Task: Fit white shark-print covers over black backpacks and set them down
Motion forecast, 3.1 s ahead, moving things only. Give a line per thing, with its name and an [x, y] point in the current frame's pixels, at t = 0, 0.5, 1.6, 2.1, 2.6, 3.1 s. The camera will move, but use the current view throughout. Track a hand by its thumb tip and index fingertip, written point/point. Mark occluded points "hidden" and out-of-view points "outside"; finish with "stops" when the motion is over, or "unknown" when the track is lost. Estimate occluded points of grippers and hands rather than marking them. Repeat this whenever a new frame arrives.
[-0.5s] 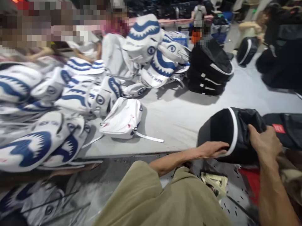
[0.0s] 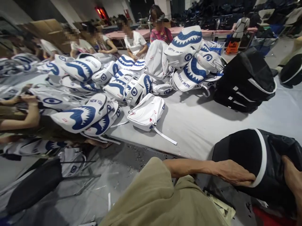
shark-print backpack with black lining: [255, 164] [260, 154] [256, 155] [243, 159] [243, 152] [243, 157]
left hand: [251, 186]/[245, 186] [234, 156]/[234, 160] [247, 148]/[248, 143] [232, 134]/[235, 134] unknown

